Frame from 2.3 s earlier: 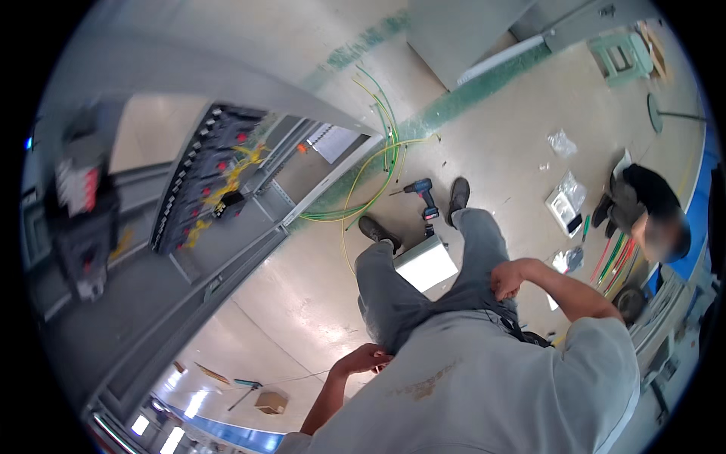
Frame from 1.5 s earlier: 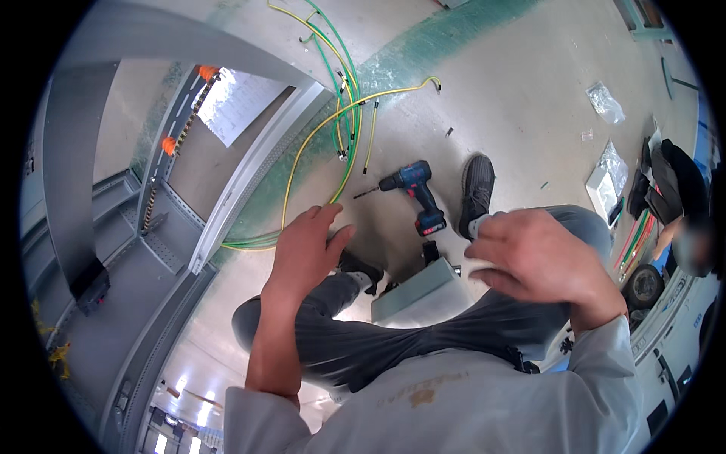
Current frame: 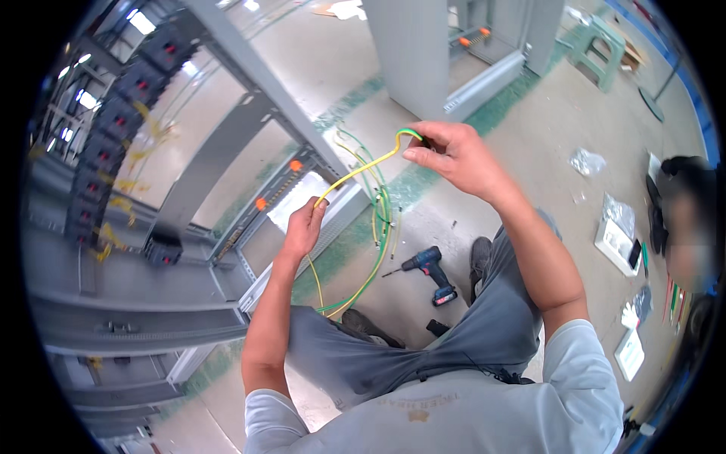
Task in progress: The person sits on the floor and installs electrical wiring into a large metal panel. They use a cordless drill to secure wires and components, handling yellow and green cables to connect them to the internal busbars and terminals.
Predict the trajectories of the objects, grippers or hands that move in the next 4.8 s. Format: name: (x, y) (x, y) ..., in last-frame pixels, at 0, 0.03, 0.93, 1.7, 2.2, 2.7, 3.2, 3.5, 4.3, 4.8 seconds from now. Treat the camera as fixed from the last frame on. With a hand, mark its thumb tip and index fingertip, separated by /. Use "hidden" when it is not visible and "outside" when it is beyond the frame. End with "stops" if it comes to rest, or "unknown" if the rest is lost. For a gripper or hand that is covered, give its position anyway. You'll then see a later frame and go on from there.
long yellow-green wire: (322, 197) (313, 200) (325, 263) (315, 249) (358, 255) (395, 194) (383, 188) (357, 207) (388, 184) (387, 196)
left hand: (330, 217)/(330, 220) (323, 218)/(323, 219) (355, 233)/(353, 240) (347, 234)/(356, 250) (368, 244)/(366, 246) (337, 276)/(330, 274) (336, 252)/(335, 270) (303, 272)/(297, 283) (278, 310)/(276, 322) (354, 221)/(363, 233)
right hand: (423, 159)/(426, 135) (407, 157)/(406, 139) (379, 271)/(345, 252) (407, 272)/(389, 214) (490, 17)/(432, 20) unknown

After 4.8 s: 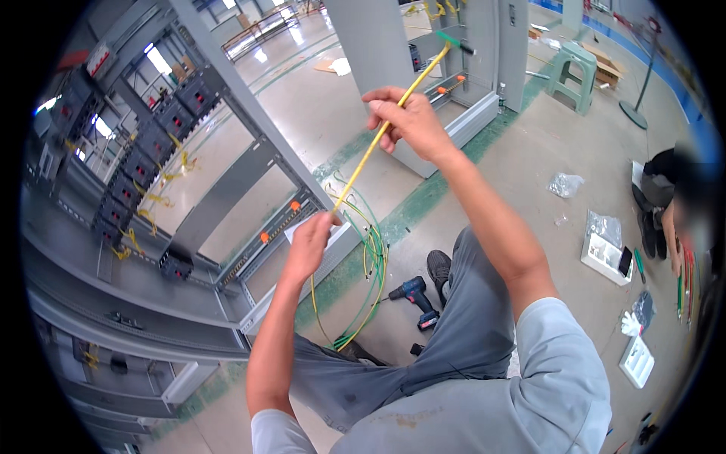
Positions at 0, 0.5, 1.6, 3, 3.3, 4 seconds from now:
long yellow-green wire: (344, 195) (335, 191) (294, 77) hidden (187, 99) (171, 36)
left hand: (325, 218)/(334, 231) (310, 262)/(318, 280) (148, 206)/(144, 203) (246, 258)/(233, 186) (128, 242)/(128, 211) (144, 83)/(148, 77)
right hand: (378, 104)/(369, 103) (387, 3)/(382, 18) outside unknown

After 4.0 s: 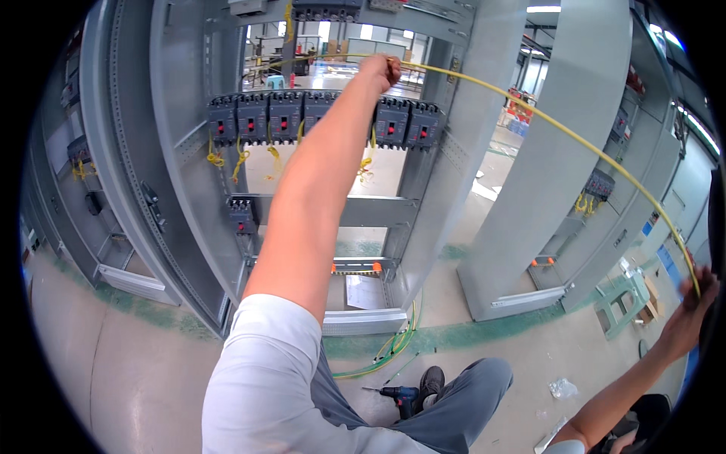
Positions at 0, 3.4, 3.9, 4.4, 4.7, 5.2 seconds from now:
long yellow-green wire: (499, 91) hidden hidden (384, 176) (374, 165) (417, 67)
short yellow-green wire: (402, 368) (402, 368) (398, 362) (481, 258) (501, 193) (398, 92)
right hand: (708, 285)/(705, 264) (401, 381)/(405, 383) (393, 368)/(396, 372) (481, 264)/(479, 264) (496, 194)/(493, 188) (406, 112)/(401, 106)

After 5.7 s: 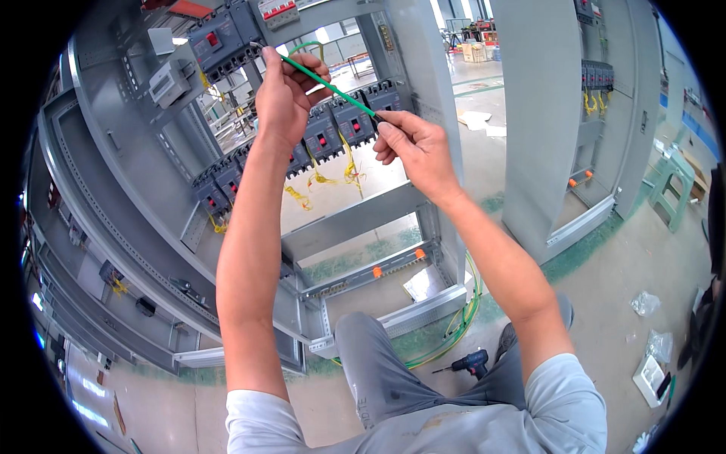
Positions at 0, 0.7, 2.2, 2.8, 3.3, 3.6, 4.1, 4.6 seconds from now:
long yellow-green wire: (322, 54) (320, 57) (325, 74) (341, 80) (311, 64) (317, 80) (320, 72) (336, 40)
short yellow-green wire: (329, 86) (328, 101) (332, 134) (327, 154) (342, 108) (295, 147) (279, 112) (289, 83)
left hand: (265, 52)/(312, 63) (271, 54)/(306, 69) (275, 69)/(299, 92) (302, 68)/(305, 109) (302, 81)/(316, 69) (322, 117)/(317, 100) (306, 70)/(306, 55) (331, 63)/(329, 54)
right hand: (384, 128)/(375, 120) (388, 154)/(377, 149) (416, 140)/(392, 129) (395, 126)/(374, 135) (420, 104)/(399, 99) (365, 99)/(347, 102) (350, 73)/(343, 68) (365, 56)/(361, 50)

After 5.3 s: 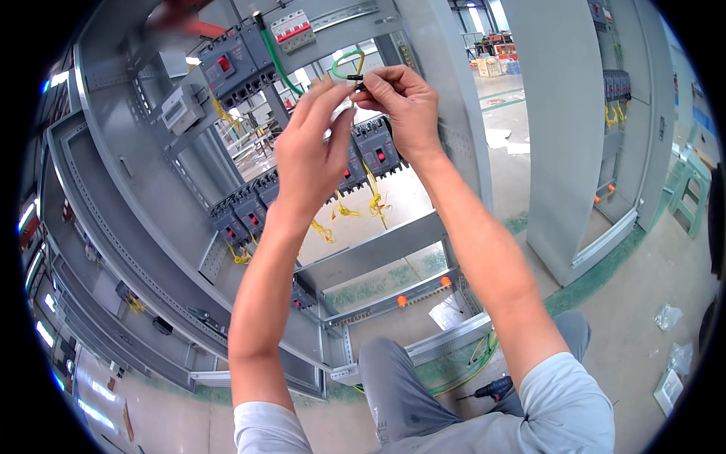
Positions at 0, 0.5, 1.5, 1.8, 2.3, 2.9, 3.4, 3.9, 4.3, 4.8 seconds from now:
long yellow-green wire: (361, 59) (369, 77) (371, 202) (390, 196) (378, 201) (375, 199) (373, 197) hidden hidden hidden
short yellow-green wire: (290, 85) (312, 94) (343, 84) (347, 75) (340, 82) (344, 83) (343, 79) (365, 63) stops
blue cordless drill: (498, 389) (498, 389) (493, 396) (497, 395) (496, 383) (544, 282) (421, 114) (406, 98) stops
left hand: (347, 111)/(342, 92) (381, 110)/(382, 101) (388, 92)/(383, 92) (395, 86)/(392, 88) (390, 91)/(387, 91) (393, 87)/(389, 85) (394, 77)/(394, 74) (412, 61)/(407, 53) stops
right hand: (372, 76)/(370, 77) (383, 99)/(384, 99) (490, 398)/(502, 392) (492, 403)/(507, 397) (488, 385)/(490, 383) (529, 289)/(529, 268) (426, 88)/(437, 83) (416, 70)/(425, 68) (417, 71)/(421, 71) (420, 74)/(424, 75)

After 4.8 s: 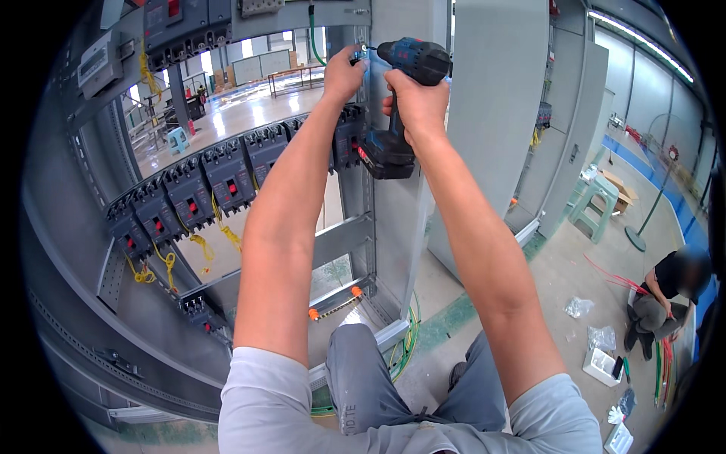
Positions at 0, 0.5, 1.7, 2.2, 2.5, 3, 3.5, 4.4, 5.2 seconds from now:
long yellow-green wire: hidden hidden (335, 58) (329, 60) (330, 60) (344, 69) (343, 65) (349, 67) (351, 71)
short yellow-green wire: (314, 52) (319, 37) (288, 49) (283, 48) (283, 49) (305, 49) (303, 46) (312, 48) (314, 52)
blue cordless drill: (403, 96) (402, 102) (425, 177) (421, 179) (419, 182) (403, 192) (427, 196) (433, 197) (426, 203)
left hand: (368, 60)/(360, 45) (366, 54)/(364, 41) (337, 78)/(345, 66) (329, 83)/(338, 70) (329, 85)/(339, 73) (346, 103)/(359, 91) (350, 95)/(359, 84) (357, 99)/(368, 87) (359, 106)/(368, 91)
right hand: (390, 75)/(393, 77) (388, 83)/(393, 85) (421, 161)/(412, 156) (420, 163)/(407, 153) (420, 165)/(404, 155) (410, 170)/(391, 174) (423, 185)/(414, 176) (415, 200)/(416, 189) (429, 188)/(414, 188)

